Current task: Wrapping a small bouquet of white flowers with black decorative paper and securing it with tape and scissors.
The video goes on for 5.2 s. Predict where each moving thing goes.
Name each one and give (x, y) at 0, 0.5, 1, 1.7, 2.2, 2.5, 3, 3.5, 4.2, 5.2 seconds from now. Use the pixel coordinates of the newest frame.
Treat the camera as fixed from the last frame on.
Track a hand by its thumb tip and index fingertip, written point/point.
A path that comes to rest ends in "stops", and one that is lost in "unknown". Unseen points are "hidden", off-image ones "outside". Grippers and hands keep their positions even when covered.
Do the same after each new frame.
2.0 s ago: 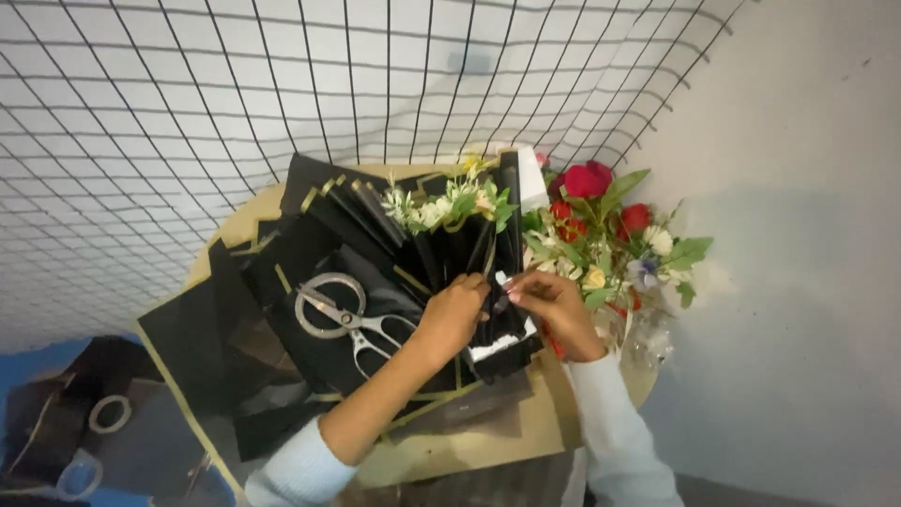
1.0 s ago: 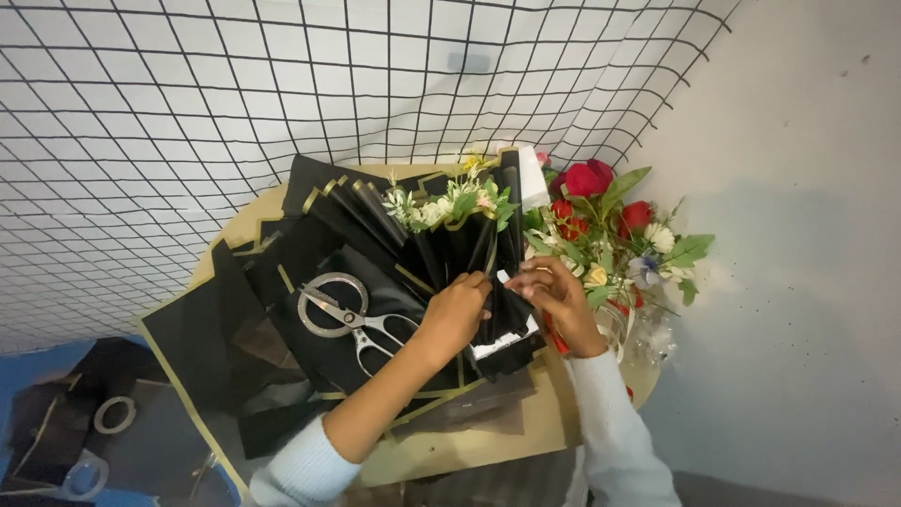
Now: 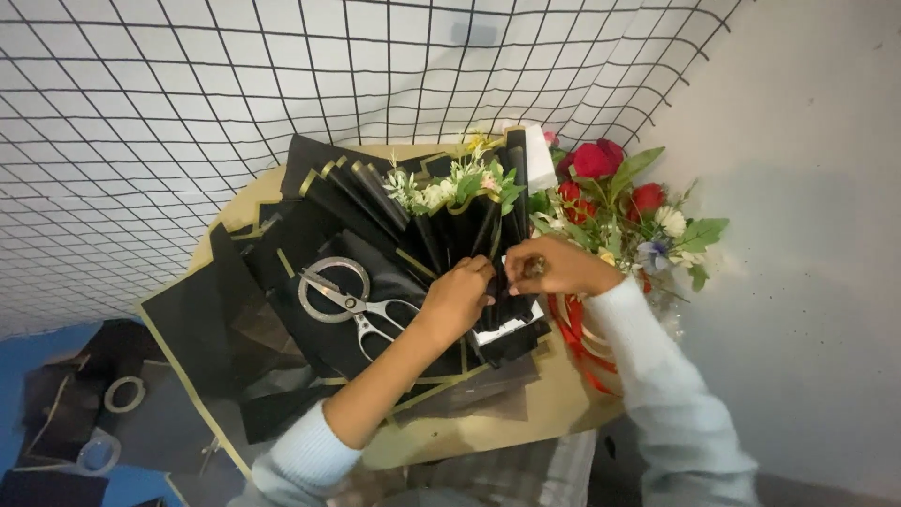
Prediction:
right hand: (508, 294)/(504, 282) (506, 291)/(511, 280) (505, 291)/(511, 280) (499, 290)/(504, 275) (511, 276)/(514, 277) (511, 281)/(507, 281) (512, 273)/(511, 268) (509, 282)/(547, 220) (507, 283)/(531, 220) (509, 286)/(525, 219)

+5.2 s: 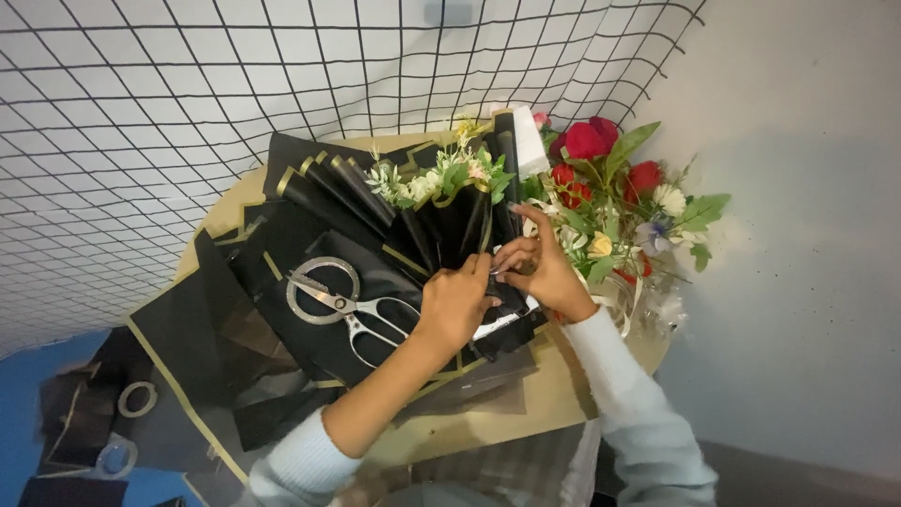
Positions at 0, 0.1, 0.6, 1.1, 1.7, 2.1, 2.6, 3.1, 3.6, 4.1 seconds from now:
left hand: (493, 302)/(482, 270) (492, 302)/(484, 268) (495, 302)/(484, 269) (496, 302)/(487, 266) (498, 300)/(508, 277) stops
right hand: (501, 276)/(514, 206) (499, 277)/(514, 207) (495, 280)/(527, 211) (497, 257)/(544, 205) (510, 247)/(511, 252) (504, 253)/(513, 257) (503, 253)/(515, 260) (503, 254)/(515, 263) stops

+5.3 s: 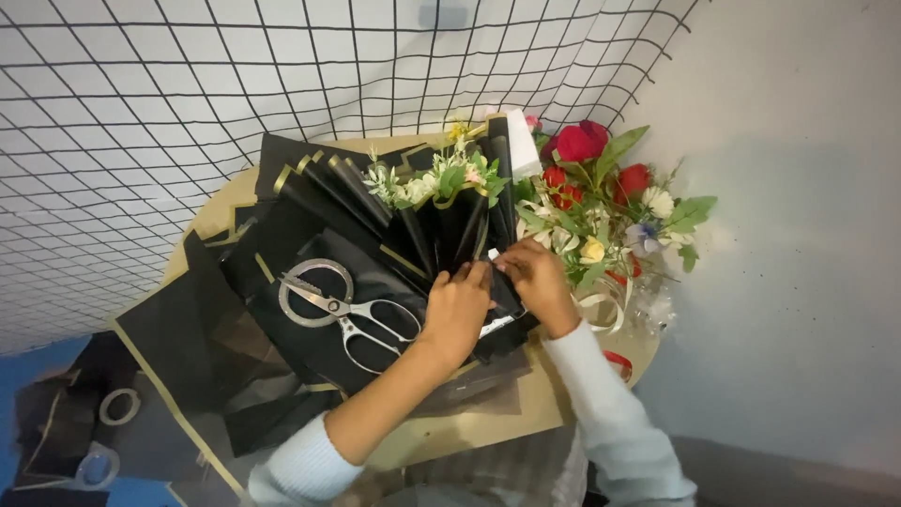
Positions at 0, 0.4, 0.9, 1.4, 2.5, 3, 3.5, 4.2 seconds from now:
left hand: (493, 304)/(483, 274) (494, 305)/(482, 274) (493, 304)/(483, 272) (461, 295)/(472, 281) (448, 241)/(470, 259) (451, 243)/(469, 260) (477, 327)/(490, 304) (473, 360)/(490, 317)
right hand: (497, 265)/(496, 262) (505, 270)/(511, 272) (503, 265)/(489, 261) (490, 284)/(485, 286) (423, 369)/(416, 346) (417, 383)/(420, 381) (490, 277)/(497, 281) (479, 270)/(485, 278)

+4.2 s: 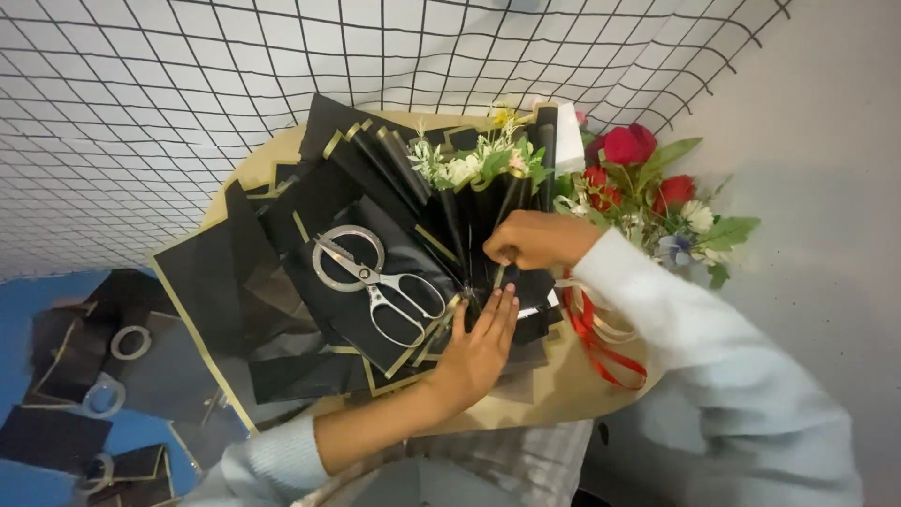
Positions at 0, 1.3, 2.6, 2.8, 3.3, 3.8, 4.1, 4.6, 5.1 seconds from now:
left hand: (492, 344)/(516, 304) (494, 352)/(513, 305) (476, 205)/(499, 205) (484, 210)/(508, 219) (478, 208)/(501, 221) (487, 216)/(512, 238) (504, 299)/(511, 284) (476, 351)/(494, 312) (469, 345)/(489, 319)
right hand: (510, 257)/(516, 265) (491, 270)/(513, 262) (496, 298)/(497, 283) (499, 297)/(505, 287) (422, 361)/(418, 349) (519, 333)/(514, 321) (536, 286)/(527, 268) (519, 284)/(498, 285) (512, 282)/(491, 289)

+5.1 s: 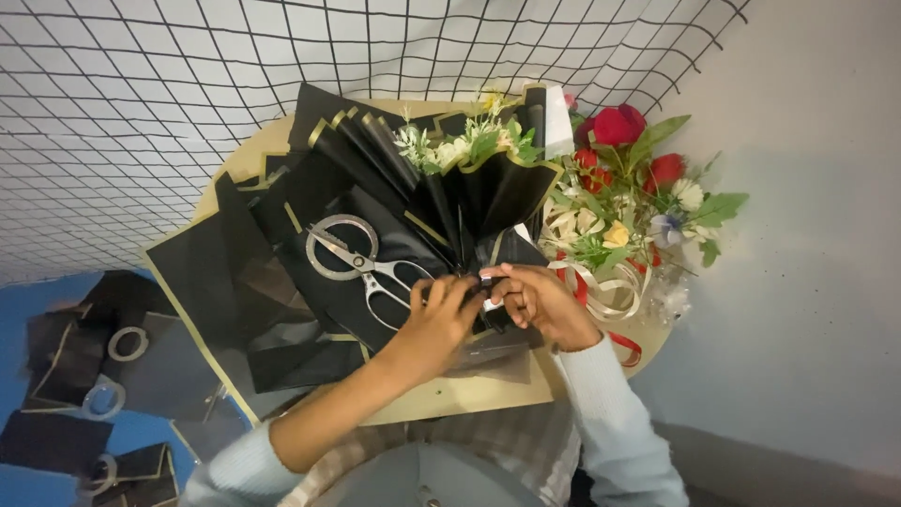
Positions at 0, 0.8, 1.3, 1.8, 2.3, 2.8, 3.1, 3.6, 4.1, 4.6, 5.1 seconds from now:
left hand: (463, 328)/(482, 300) (457, 284)/(480, 257) (453, 282)/(476, 260) (452, 279)/(473, 262) (451, 279)/(448, 269) (449, 283)/(452, 282) (452, 279)/(451, 279) (456, 278)/(449, 288) (455, 275)/(452, 273) (453, 282)/(452, 285) (519, 222)/(536, 206)
right hand: (504, 263)/(483, 272) (496, 269)/(482, 278) (500, 292)/(492, 287) (481, 307)/(476, 290) (493, 263)/(487, 247) (484, 271)/(483, 254) (478, 275)/(484, 255) (479, 272)/(483, 249) (467, 256)/(479, 230) (476, 261)/(491, 236) (468, 272)/(512, 231)

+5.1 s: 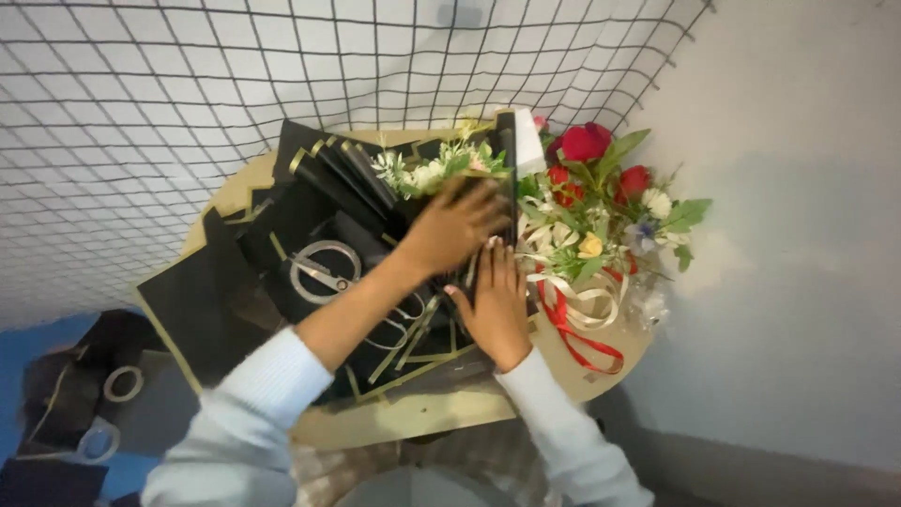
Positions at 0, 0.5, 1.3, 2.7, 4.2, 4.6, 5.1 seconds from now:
left hand: (492, 238)/(508, 221) (465, 191)/(478, 162) (234, 131)/(248, 119) (301, 125)/(315, 131) (486, 305)/(494, 302) (490, 308)/(491, 303) (488, 310)/(489, 310)
right hand: (446, 288)/(486, 246) (473, 274)/(491, 244) (356, 304)/(346, 299) (374, 300)/(379, 301) (503, 308)/(506, 305) (501, 308)/(506, 305) (493, 314)/(510, 303)

